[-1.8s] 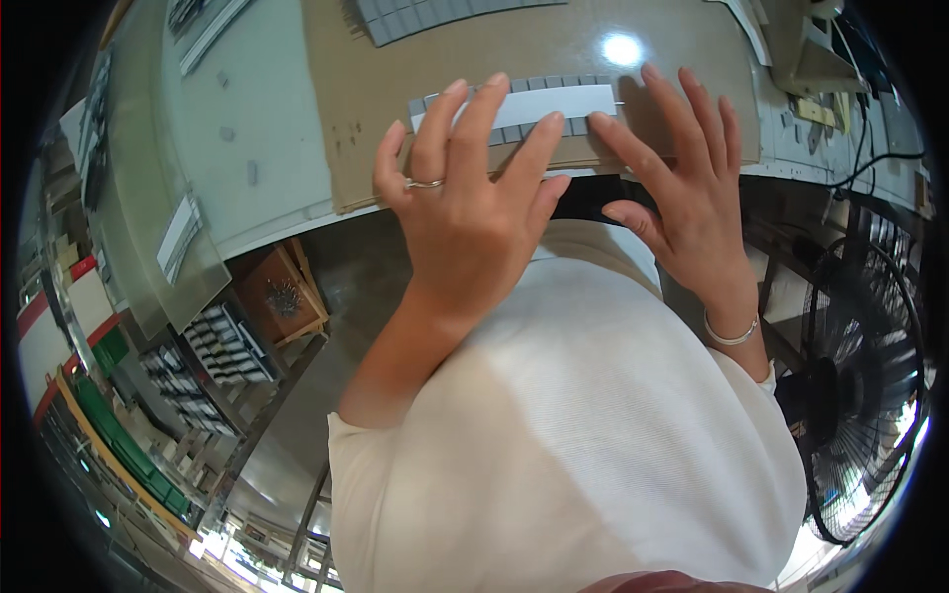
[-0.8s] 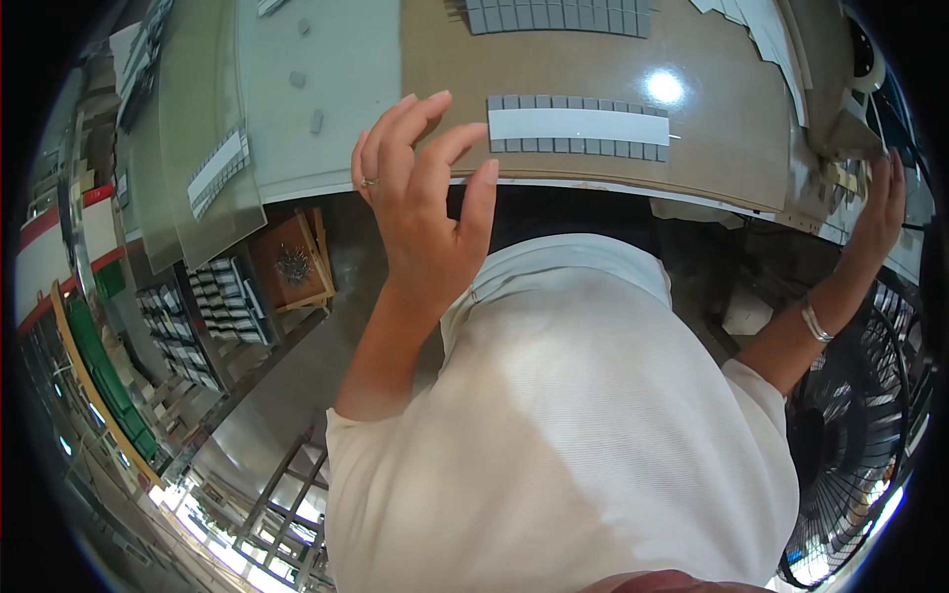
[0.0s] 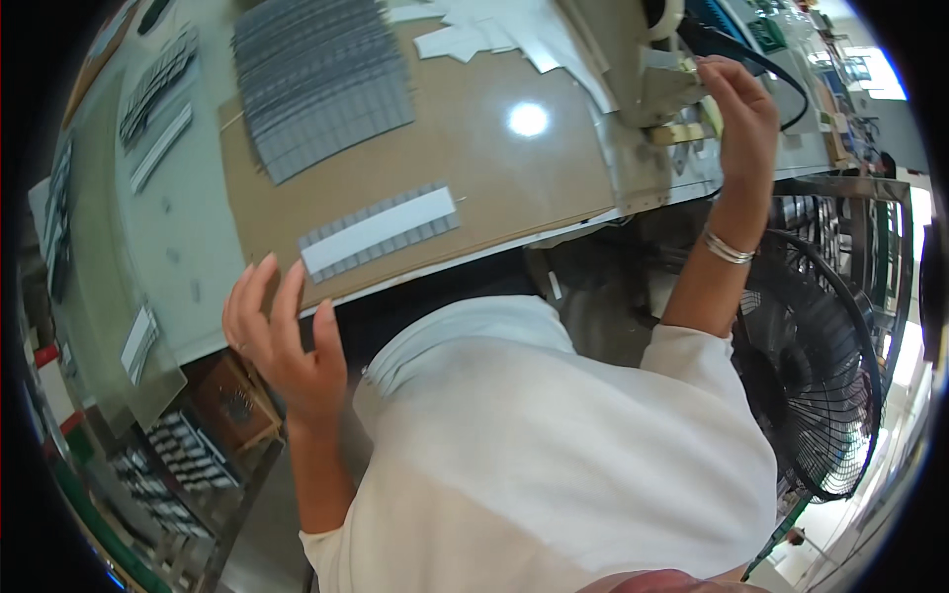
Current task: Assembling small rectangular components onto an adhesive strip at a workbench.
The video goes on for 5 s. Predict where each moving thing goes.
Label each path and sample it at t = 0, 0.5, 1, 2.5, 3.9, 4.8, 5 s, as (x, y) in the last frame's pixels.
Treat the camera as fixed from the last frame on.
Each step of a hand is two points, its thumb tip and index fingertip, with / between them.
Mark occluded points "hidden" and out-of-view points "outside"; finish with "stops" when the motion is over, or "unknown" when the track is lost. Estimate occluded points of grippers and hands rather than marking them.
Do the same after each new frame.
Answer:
gray tile strip with white paper backing: (380, 233) (380, 233) (380, 233) (428, 205) (149, 334) (138, 337) (138, 337)
left hand: (325, 302)/(301, 268) (310, 294)/(284, 263) (299, 294)/(260, 264) (438, 225)/(422, 220) (138, 374)/(144, 362) (225, 285)/(219, 270) (339, 260)/(343, 240)
right hand: (705, 72)/(699, 64) (712, 102)/(709, 94) (692, 117)/(697, 117) (479, 271)/(467, 207) (428, 267)/(412, 185) (411, 242)/(411, 165) (478, 141)/(463, 108)

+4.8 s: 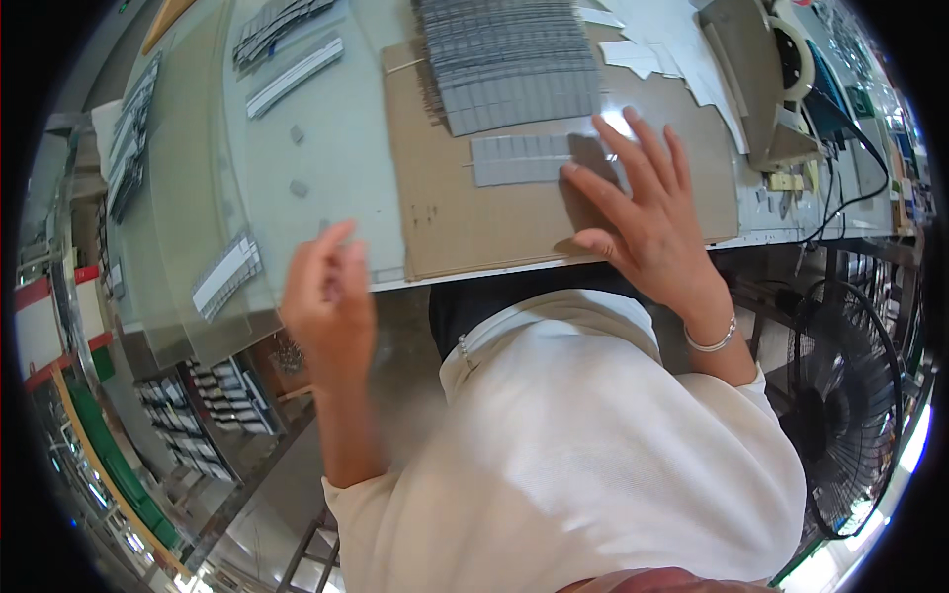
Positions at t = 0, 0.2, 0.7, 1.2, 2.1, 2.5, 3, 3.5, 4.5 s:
gray segmented tile strip: (541, 157) (539, 173) (433, 195) (419, 214) (414, 217) (374, 206) (365, 221) stops
gray segmented tile strip: hidden hidden hidden (470, 203) (569, 205) (567, 213) stops
white paper strip: hidden hidden hidden hidden hidden (689, 79) (682, 151) (677, 180) (712, 130)
left hand: (352, 248)/(346, 231) (497, 243)/(512, 224) (447, 244)/(433, 206) (483, 223)/(480, 172) (448, 269)/(436, 217) (405, 259)/(391, 212) (523, 270)/(528, 235) (486, 270)/(485, 241) (487, 275)/(483, 253)
right hand: (574, 238)/(577, 167) (636, 158)/(631, 126) (639, 171)/(630, 157) (536, 191)/(522, 172) (650, 211)/(646, 194) (694, 131)/(689, 98) (695, 237)/(698, 198) (701, 236)/(704, 225) (756, 182)/(748, 167)

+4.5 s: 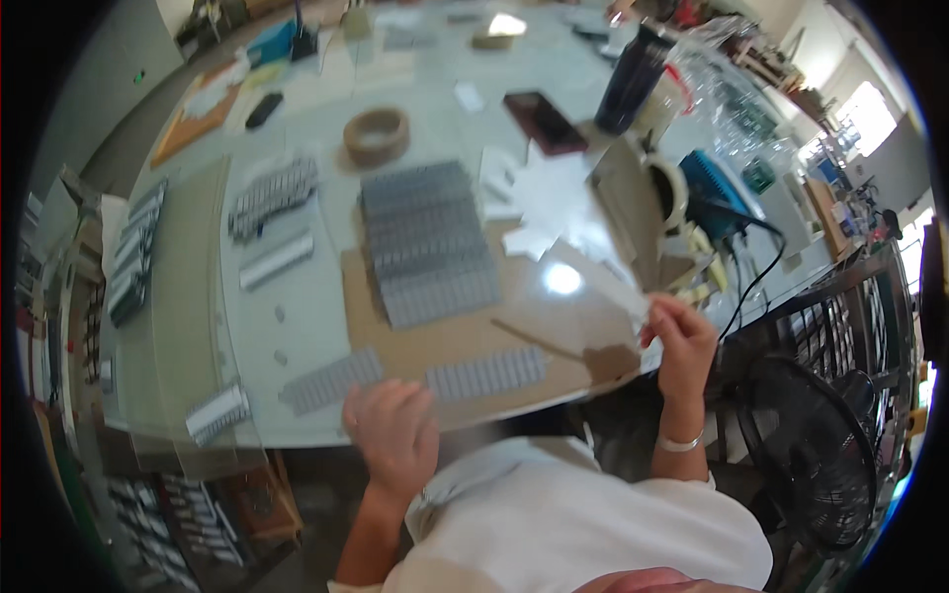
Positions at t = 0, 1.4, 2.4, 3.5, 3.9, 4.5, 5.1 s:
white paper strip: (601, 280) (486, 364) stops
piece of clear tape: hidden hidden hidden (511, 447) (511, 426) (511, 408) (485, 371)
left hand: (431, 417)/(427, 400) (430, 402)/(434, 385) (425, 403)/(423, 379) (479, 448)/(484, 441) (476, 442)/(469, 441) (461, 441)/(454, 435) (430, 383)/(425, 386)
right hand: (655, 308)/(648, 297) (610, 311)/(601, 301) (716, 272)/(708, 279) (533, 457)/(561, 452) (545, 416)/(553, 400) (562, 377)/(571, 378) (540, 353)/(552, 358)

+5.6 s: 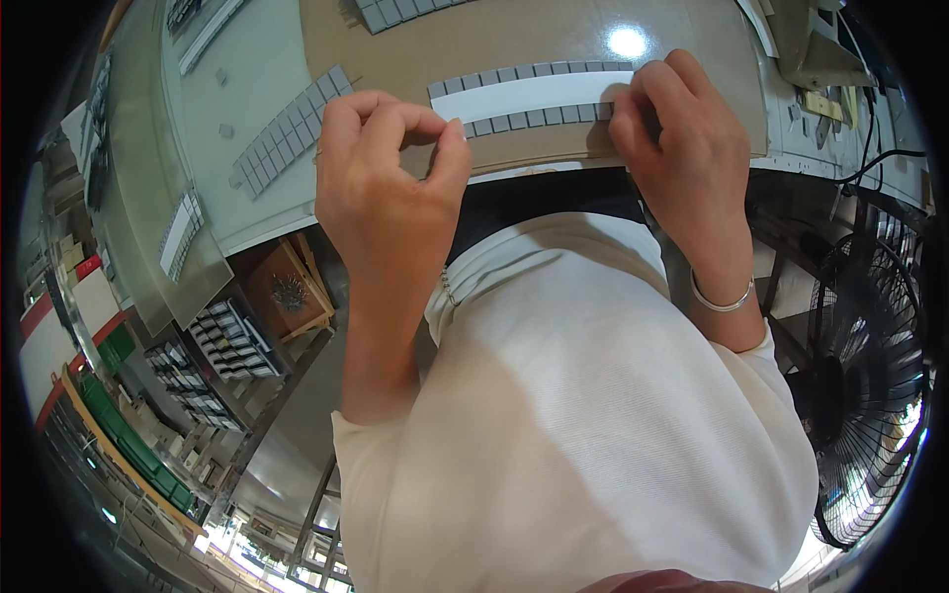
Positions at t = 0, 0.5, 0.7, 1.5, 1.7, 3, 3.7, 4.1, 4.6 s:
gray segmented tile strip: (289, 130) (289, 130) (289, 130) (289, 130) (289, 130) (379, 138) (490, 102) (512, 102) (522, 92)
gray segmented tile strip: (531, 96) (531, 96) (529, 94) (492, 170) (226, 214) (182, 238) stops
white paper strip: (531, 95) (531, 95) (550, 89) (491, 171) (225, 215) (180, 238) stops
white paper strip: hidden hidden hidden hidden hidden (683, 14) (706, 57) (719, 52) (804, 17)
left hand: (443, 132)/(432, 136) (526, 146)/(524, 109) (572, 168)/(587, 112) (437, 205)/(452, 192) (201, 266)/(214, 249) (449, 214)/(428, 154) (540, 200)/(542, 133) (556, 201)/(566, 134) (522, 179)/(512, 114)
right hand: (625, 96)/(646, 105) (663, 147)/(670, 96) (626, 189)/(628, 98) (612, 219)/(595, 130) (605, 176)/(584, 87) (683, 132)/(705, 78) (696, 167)/(692, 136) (708, 145)/(706, 128) (843, 120)/(844, 97)

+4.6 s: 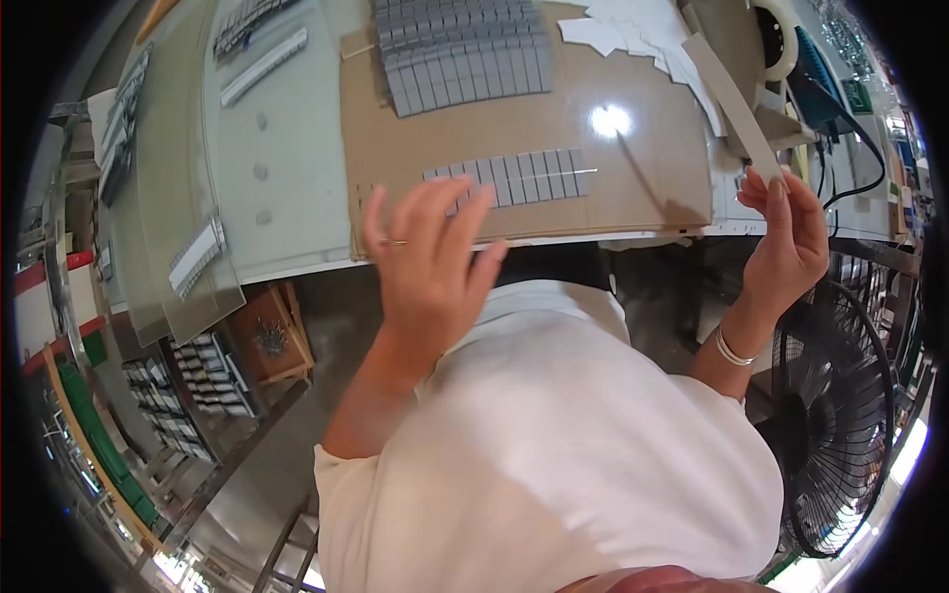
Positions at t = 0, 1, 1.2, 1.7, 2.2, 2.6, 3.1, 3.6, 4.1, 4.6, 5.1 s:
white paper strip: (734, 104) (499, 184) (498, 185) (509, 183) stops
piece of clear tape: hidden hidden hidden hidden hidden hidden (776, 144) (695, 208) (547, 310) (545, 278) (552, 262)
left hand: (502, 256)/(497, 203) (445, 238)/(438, 218) (444, 238)/(439, 215) (434, 239)/(433, 213) (417, 247)/(408, 208) (429, 247)/(414, 214) (432, 244)/(412, 210) (567, 276)/(583, 253) (505, 306)/(510, 301) (495, 301)/(488, 300) (484, 300)/(479, 292)
right hand: (777, 183)/(779, 162) (593, 165)/(583, 157) (593, 165)/(582, 159) (802, 158)/(788, 132) (799, 93)/(789, 112) (788, 201)/(786, 217) (772, 161)/(770, 173) (618, 286)/(633, 298) (570, 328)/(606, 331) (589, 270)/(588, 241) (620, 229)/(619, 218)

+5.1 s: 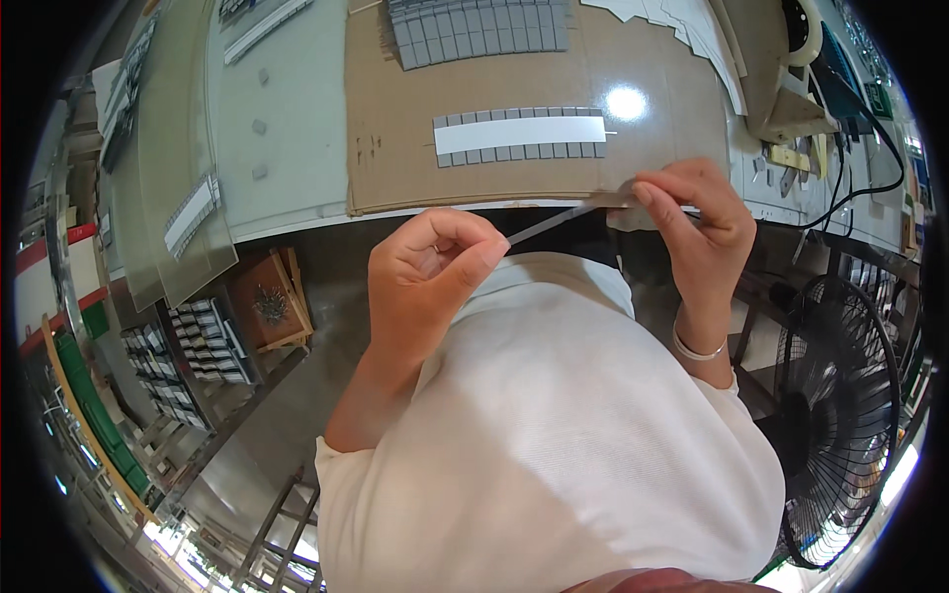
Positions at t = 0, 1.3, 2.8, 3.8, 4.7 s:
gray segmented tile strip: (519, 135) (519, 135) (304, 202) (189, 198) (189, 198)
white paper strip: (519, 132) (519, 132) (298, 204) (187, 196) (187, 196)
gray segmented tile strip: (482, 34) (482, 34) (482, 34) (482, 34) (516, 40)
left hand: (490, 250)/(485, 241) (450, 156)/(439, 149) (291, 233)/(300, 221) (259, 155)/(250, 135) (368, 107)/(372, 92)
right hand: (641, 189)/(639, 177) (647, 142)/(661, 138) (577, 205)/(556, 120) (584, 67)/(573, 29) (637, 49)/(625, 35)

